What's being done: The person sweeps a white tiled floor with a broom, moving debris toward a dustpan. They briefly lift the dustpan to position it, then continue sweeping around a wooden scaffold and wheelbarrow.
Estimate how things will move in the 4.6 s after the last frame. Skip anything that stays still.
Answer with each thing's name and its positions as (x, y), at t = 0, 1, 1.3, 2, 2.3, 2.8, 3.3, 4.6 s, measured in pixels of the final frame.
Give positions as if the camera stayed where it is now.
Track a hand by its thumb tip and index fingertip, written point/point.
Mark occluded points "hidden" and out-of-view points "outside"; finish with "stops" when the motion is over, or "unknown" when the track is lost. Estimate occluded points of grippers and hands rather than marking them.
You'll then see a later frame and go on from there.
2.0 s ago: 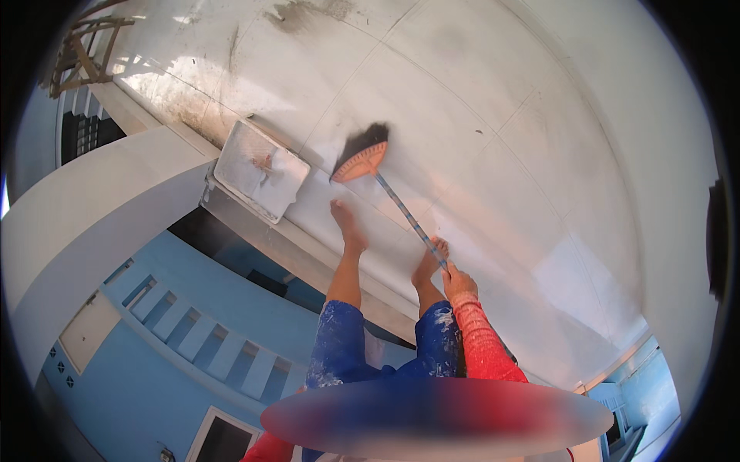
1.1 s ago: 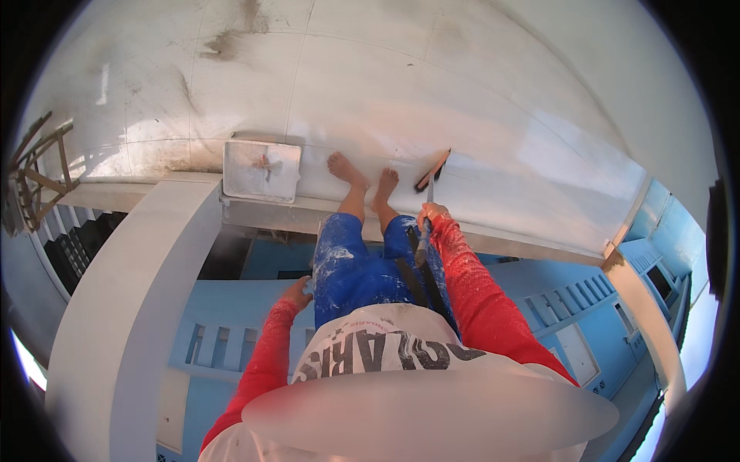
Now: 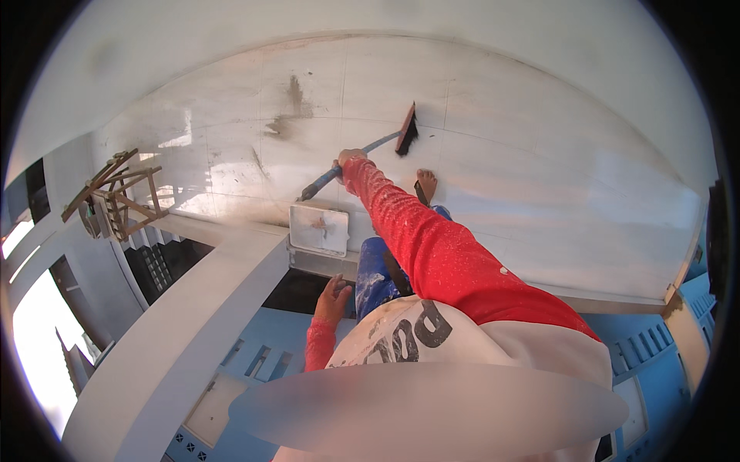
broom with orange head and blue striped handle: (379, 142) (498, 145) (341, 91) (451, 73) (420, 63) (569, 89) (384, 34) (568, 78)
left hand: (350, 290)/(341, 277) (301, 201)/(303, 194) (289, 162)/(291, 156) (307, 162)/(307, 156) (334, 121)/(333, 118) (325, 161)/(325, 160) (335, 123)/(336, 121) (469, 165)/(451, 160)
right hand: (338, 156)/(337, 166) (473, 174)/(479, 172) (350, 120)/(353, 127) (416, 111)/(419, 111) (459, 111)/(458, 120) (531, 95)/(532, 95) (404, 69)/(408, 71) (559, 115)/(558, 119)

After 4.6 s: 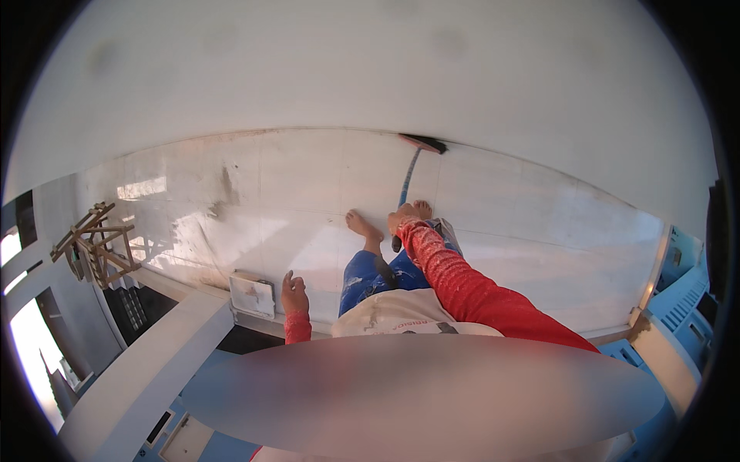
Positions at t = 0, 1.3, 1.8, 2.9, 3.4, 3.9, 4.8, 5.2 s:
broom with orange head and blue striped handle: (410, 173) (297, 172) (436, 215) (541, 213) (564, 215) (290, 197) (264, 157) (348, 165)
left hand: (298, 278)/(291, 272) (283, 289)/(284, 285) (307, 249)/(308, 246) (459, 235)/(452, 228) (410, 268)/(404, 263) (320, 317)/(318, 315) (392, 289)/(392, 296) (395, 320)/(399, 322)
right hand: (390, 219)/(395, 220) (306, 236)/(306, 232) (501, 297)/(505, 296) (529, 287)/(524, 279) (541, 231)/(539, 239) (329, 243)/(335, 246) (305, 165)/(317, 165) (441, 195)/(452, 196)

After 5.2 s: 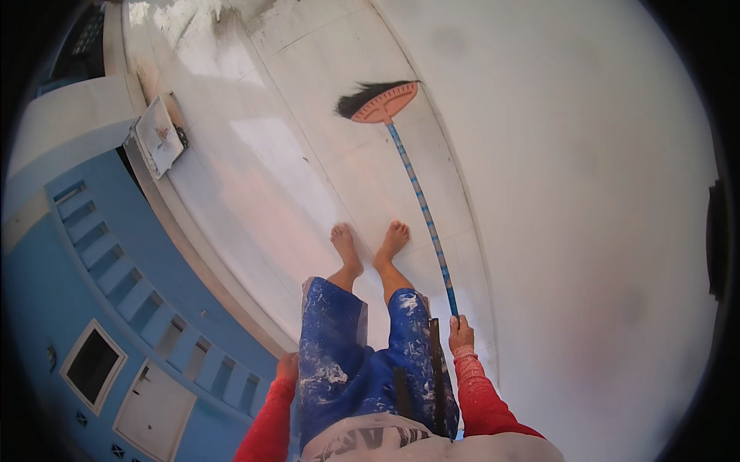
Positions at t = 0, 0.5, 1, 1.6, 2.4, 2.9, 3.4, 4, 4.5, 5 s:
broom with orange head and blue striped handle: (408, 167) (448, 241) (384, 96) (350, 71) (332, 51) outside (146, 231) hidden (102, 77) hidden
left hand: (295, 354)/(295, 352) (280, 281)/(278, 278) (281, 324)/(283, 325) (259, 318)/(264, 317) (257, 314)/(263, 315) (236, 304)/(246, 304) (191, 356)/(207, 352) (134, 366)/(157, 361) (187, 405)/(213, 399) (119, 381)/(133, 379)
right hand: (453, 316)/(455, 322) (476, 372)/(480, 383) (426, 223)/(434, 237) (417, 228)/(420, 243) (408, 191)/(420, 201) outside/(331, 9) (163, 156)/(194, 146) unknown

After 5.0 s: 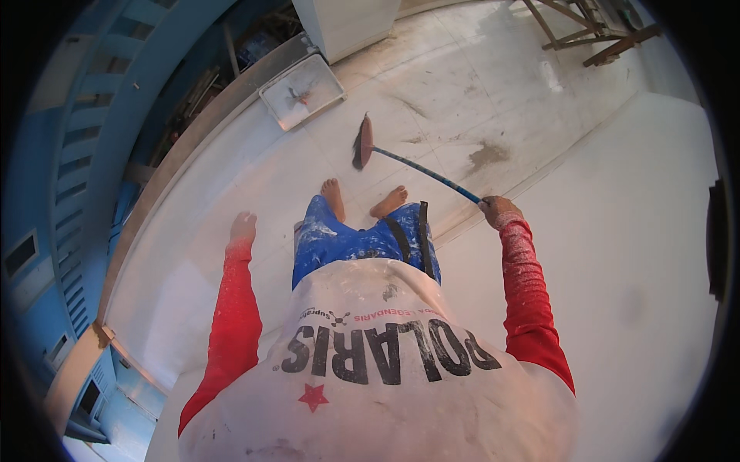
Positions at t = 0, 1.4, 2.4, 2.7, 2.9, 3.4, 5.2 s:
broom with orange head and blue striped handle: (407, 163) (500, 79) (473, 30) (428, 31) (474, 32) (509, 49) (495, 16)
left hand: (252, 213)/(246, 209) (295, 187)/(290, 187) (380, 205)/(377, 213) (366, 95)/(355, 102) (367, 198)/(363, 206) (341, 142)/(332, 150) (408, 28)/(399, 32)
right hand: (481, 204)/(484, 204) (579, 134)/(582, 130) (521, 32)/(525, 35) (458, 23)/(459, 25) (518, 42)/(521, 44) (565, 72)/(563, 71) (545, 41)/(546, 48)

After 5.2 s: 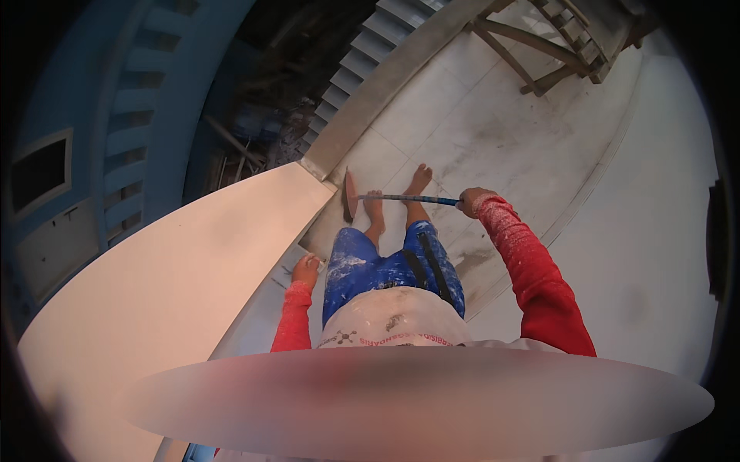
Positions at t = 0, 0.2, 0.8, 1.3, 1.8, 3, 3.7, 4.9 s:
broom with orange head and blue striped handle: (393, 196) (400, 164) (424, 158) (487, 103) (499, 76) (605, 177) (434, 230) (521, 218)
left hand: (313, 265)/(310, 261) (312, 254)/(307, 247) (320, 257)/(313, 254) (321, 235)/(312, 228) (327, 197)/(317, 191) (358, 142)/(341, 133) (527, 25)/(527, 23) (528, 98)/(526, 95)
right hand: (465, 206)/(470, 204) (456, 162)/(461, 160) (491, 177)/(494, 179) (549, 141)/(552, 145) (542, 127)/(545, 136) (599, 237)/(596, 238) (408, 231)/(404, 233) (529, 172)/(521, 171)

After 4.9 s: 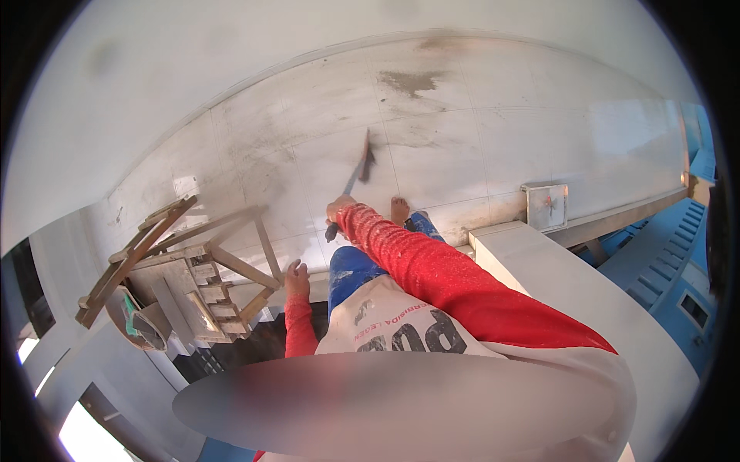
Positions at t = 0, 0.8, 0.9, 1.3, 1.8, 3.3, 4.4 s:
broom with orange head and blue striped handle: (355, 177) (499, 164) (451, 150) (314, 120) (509, 111) (365, 31) (402, 22)
left hand: (302, 266)/(299, 261) (293, 219)/(291, 215) (275, 183)/(274, 179) (262, 146)/(259, 144) (309, 201)/(305, 202) (292, 64)/(291, 65) (343, 25)/(334, 18)
right hand: (333, 219)/(338, 220) (477, 184)/(477, 190) (421, 178)/(426, 179) (366, 154)/(367, 160) (479, 130)/(479, 132) (404, 56)/(405, 63) (425, 53)/(425, 57)

